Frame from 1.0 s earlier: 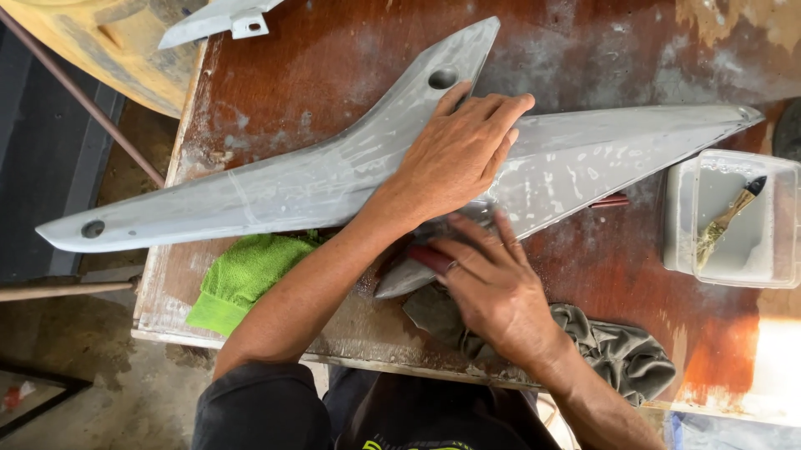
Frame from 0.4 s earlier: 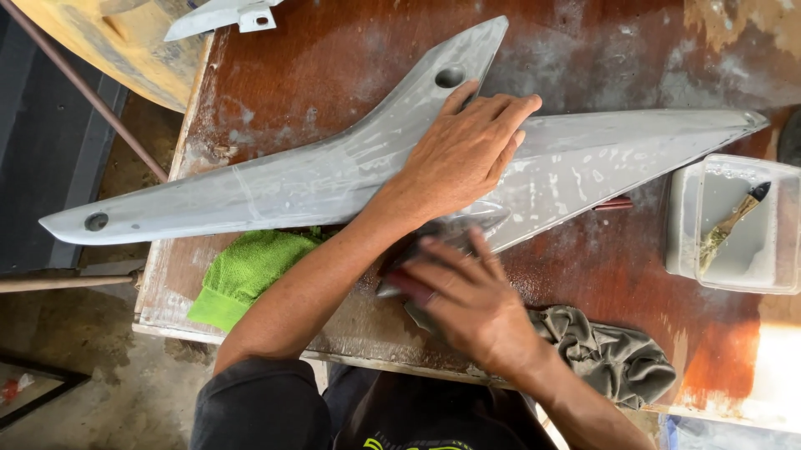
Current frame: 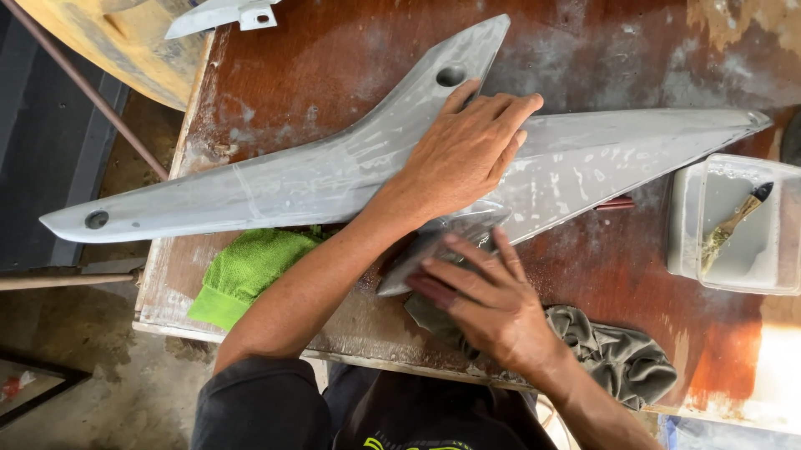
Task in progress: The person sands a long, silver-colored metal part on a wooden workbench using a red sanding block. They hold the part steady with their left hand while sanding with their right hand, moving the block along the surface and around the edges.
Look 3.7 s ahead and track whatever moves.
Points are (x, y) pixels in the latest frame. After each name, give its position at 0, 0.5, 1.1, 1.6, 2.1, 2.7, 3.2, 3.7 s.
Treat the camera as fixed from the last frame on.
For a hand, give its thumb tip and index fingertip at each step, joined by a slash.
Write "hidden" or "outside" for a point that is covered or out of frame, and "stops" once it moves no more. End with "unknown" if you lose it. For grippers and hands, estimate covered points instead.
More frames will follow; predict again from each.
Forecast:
red sanding block: (431, 289) (420, 308) (398, 309) (542, 229) (516, 240) (580, 203) (568, 209) (569, 205)
right hand: (438, 294)/(418, 282) (431, 308)/(413, 301) (411, 321)/(387, 302) (531, 243)/(541, 269) (505, 254)/(508, 245) (571, 219)/(569, 198) (550, 227)/(573, 235) (556, 223)/(574, 224)

